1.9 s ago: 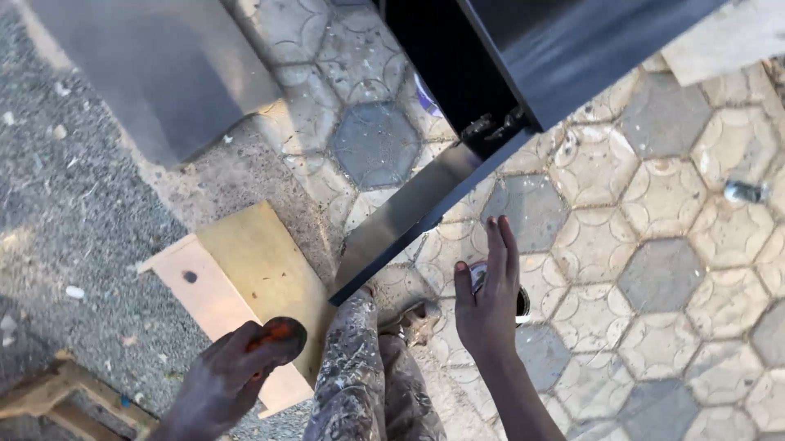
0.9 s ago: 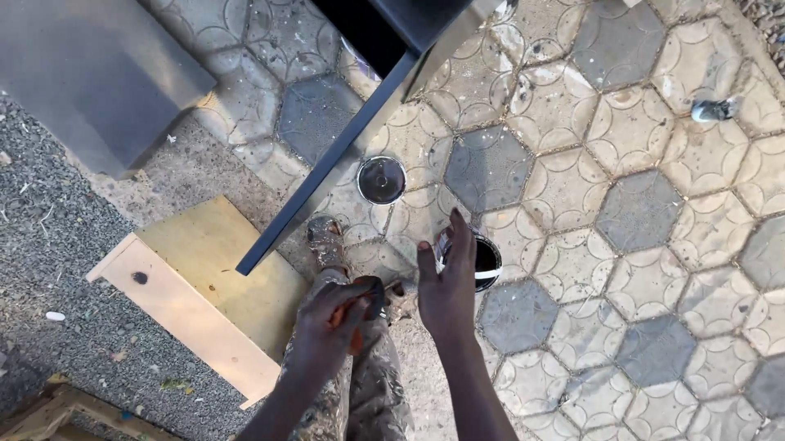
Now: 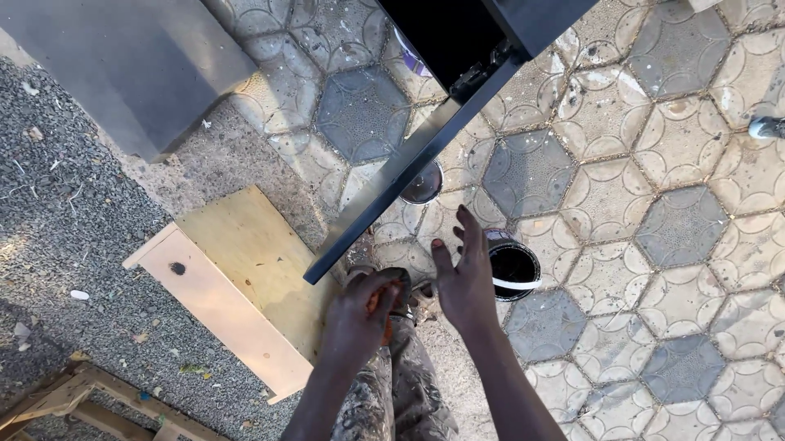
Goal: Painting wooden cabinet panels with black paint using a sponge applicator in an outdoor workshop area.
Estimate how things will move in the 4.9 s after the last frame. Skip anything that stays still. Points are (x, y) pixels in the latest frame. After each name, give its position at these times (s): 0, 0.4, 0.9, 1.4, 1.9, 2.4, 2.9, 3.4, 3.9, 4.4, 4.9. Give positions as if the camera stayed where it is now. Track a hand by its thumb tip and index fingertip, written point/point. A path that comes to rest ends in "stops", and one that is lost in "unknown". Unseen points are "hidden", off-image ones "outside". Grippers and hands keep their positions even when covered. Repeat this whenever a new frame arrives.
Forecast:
black sponge applicator with orange cloth: (388, 294) (396, 284) (466, 255) (577, 256) (522, 232) (493, 165) (500, 157) (545, 149) stops
thin wooden sliver: hidden hidden hidden hidden hidden hidden hidden (473, 103) (480, 97) (493, 93) (524, 88)
left hand: (389, 288)/(398, 273) (388, 275)/(397, 267) (459, 273)/(442, 226) (495, 275)/(481, 247) (453, 236)/(447, 227) (417, 137)/(416, 133) (466, 138)/(458, 130) (473, 105)/(475, 104) (479, 98)/(480, 98) (491, 93)/(494, 92) (519, 90)/(525, 87)
right hand: (439, 241)/(460, 208) (474, 229)/(493, 205) (452, 252)/(438, 258) (566, 258)/(558, 252) (521, 249)/(519, 240) (490, 171)/(490, 165) (487, 160)/(481, 155) (528, 148)/(525, 141) (531, 146)/(531, 138) (525, 148)/(524, 140) (525, 149)/(523, 138)

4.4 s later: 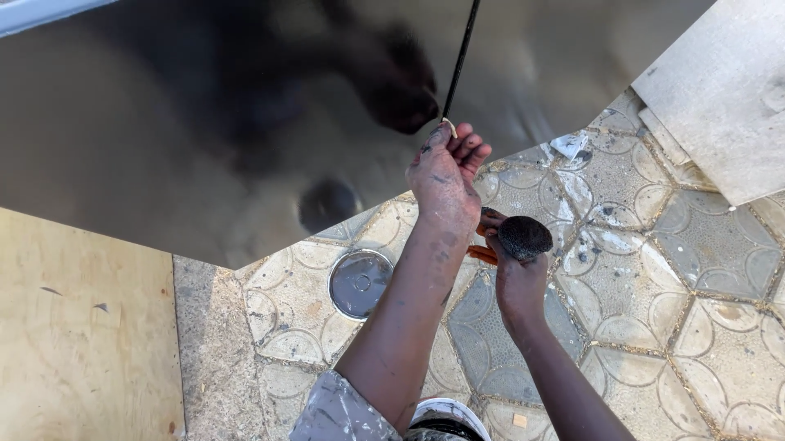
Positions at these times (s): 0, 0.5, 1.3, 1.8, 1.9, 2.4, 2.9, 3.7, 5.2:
black sponge applicator with orange cloth: (519, 240) (518, 235) (547, 232) (554, 240) (561, 239) (514, 238) (517, 235) (513, 234) (491, 244)
thin wooden sliver: (450, 127) (475, 55) (460, 83) outside (479, 45) (433, 191) (446, 157) (480, 65) (442, 138)
left hand: (447, 128)/(452, 128) (467, 56)/(476, 54) (453, 99)/(455, 86) outside outside (427, 199)/(423, 197) outside/(470, 24) (461, 79)/(462, 84) (442, 157)/(441, 164)
right hand: (488, 230)/(489, 218) (485, 225)/(485, 211) (515, 217)/(507, 207) (521, 224)/(512, 212) (526, 227)/(519, 216) (485, 231)/(485, 219) (489, 230)/(480, 223) (481, 228)/(476, 221) (466, 247)/(466, 236)

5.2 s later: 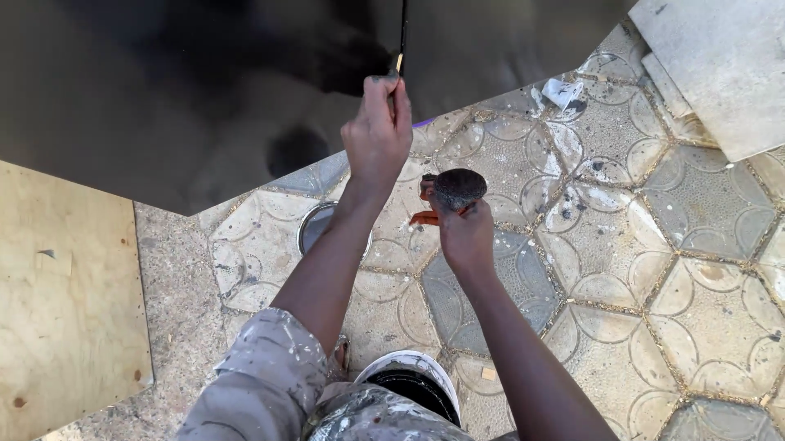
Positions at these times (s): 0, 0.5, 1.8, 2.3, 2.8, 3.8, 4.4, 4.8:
black sponge applicator with orange cloth: (455, 191) (461, 189) (454, 190) (465, 193) (475, 195) (473, 188) (454, 204) (440, 196)
glossy black cabinet door: (196, 86) (196, 86) (196, 86) (207, 101) (220, 106) (231, 116) stops
thin wooden sliver: (399, 64) (388, 105) hidden hidden hidden hidden hidden hidden
left hand: (399, 88)/(397, 96) (389, 129)/(388, 131) (369, 202)/(382, 195) (392, 151)/(387, 146) (389, 152)/(392, 129) (368, 207)/(373, 200) (390, 192)/(402, 177) (386, 201)/(396, 185)
right hand: (428, 194)/(429, 183) (434, 191)/(437, 181) (429, 193)/(432, 181) (436, 192)/(436, 184) (446, 193)/(441, 184) (446, 194)/(447, 180) (435, 206)/(435, 198) (428, 204)/(432, 200)

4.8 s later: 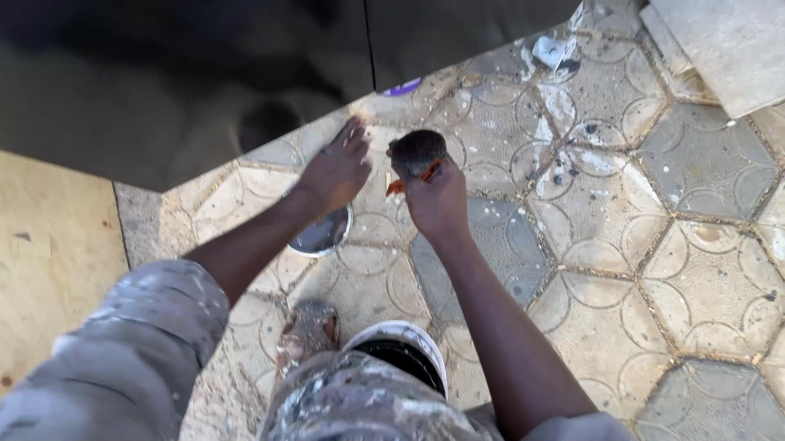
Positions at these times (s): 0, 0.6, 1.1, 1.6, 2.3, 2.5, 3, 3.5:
black sponge applicator with orange cloth: (416, 156) (427, 157) (389, 172) outside hidden outside hidden outside
glossy black cabinet door: (178, 74) (221, 97) outside stops
left hand: (365, 167)/(375, 150) (354, 144)/(378, 112) (274, 230)/(278, 214) outside unknown
right hand: (402, 164)/(408, 160) (412, 179)/(418, 169) (372, 181)/(372, 170) outside outside outside outside outside

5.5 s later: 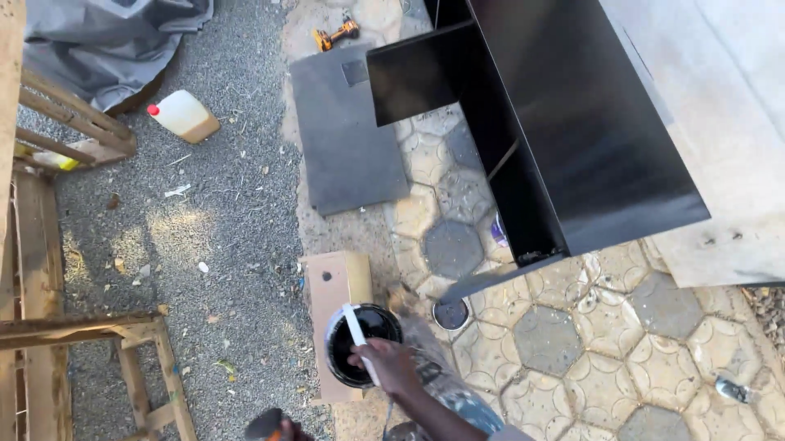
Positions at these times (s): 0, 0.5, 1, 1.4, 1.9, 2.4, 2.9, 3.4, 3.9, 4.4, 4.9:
black sponge applicator with orange cloth: (270, 428) (258, 167) outside outside outside outside outside outside outside (419, 13) (438, 198)
bucket of black paint with white handle: (363, 344) (302, 174) (278, 60) (270, 17) outside (239, 15) (300, 13) outside outside (401, 75) (435, 206)
left hand: (290, 405)/(287, 431) (275, 165)/(282, 190) outside/(259, 21) outside outside outside outside outside outside (408, 22)/(413, 18) (431, 203)/(434, 197)
right hand: (357, 346)/(352, 354) (283, 152)/(281, 163) (274, 14)/(262, 38) outside/(266, 6) outside outside/(273, 2) (370, 8)/(363, 19) outside (373, 33)/(365, 32) (364, 130)/(363, 130) (379, 270)/(379, 268)

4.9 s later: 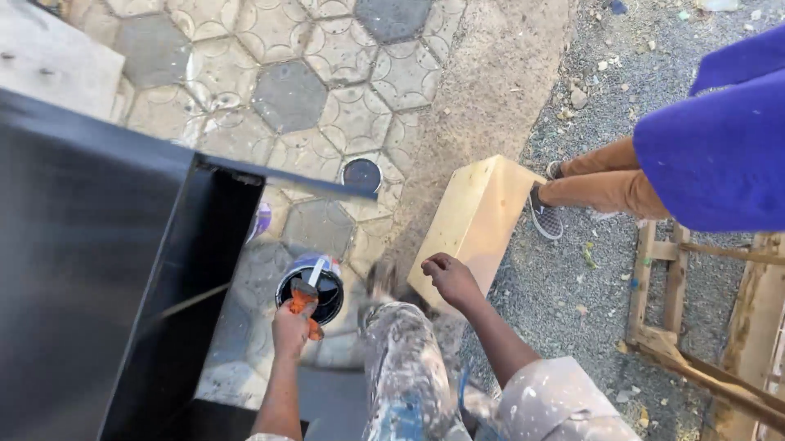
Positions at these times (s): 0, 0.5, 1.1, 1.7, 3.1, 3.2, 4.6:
black sponge applicator with orange cloth: (303, 303) (284, 238) (256, 144) (451, 99) (427, 116) (422, 116) (394, 186)
bucket of black paint with white handle: (310, 290) hidden hidden (333, 244) stops
glossy black cabinet door: (288, 180) (288, 180) (288, 180) (288, 180) (288, 180) (288, 180) (327, 185)
small square wood chip: hidden hidden hidden (326, 48) (304, 152) (312, 151) (212, 363)
left hand: (315, 301)/(306, 305) (336, 191)/(329, 188) (357, 129)/(353, 104) (371, 93)/(361, 94) (296, 175)/(294, 177) (308, 173)/(308, 177) (229, 356)/(227, 357)
right hand: (426, 265)/(423, 267) (425, 162)/(425, 174) (411, 95)/(402, 112) (435, 102)/(439, 104) (414, 121)/(422, 121) (406, 121)/(413, 121) (367, 177)/(380, 174)

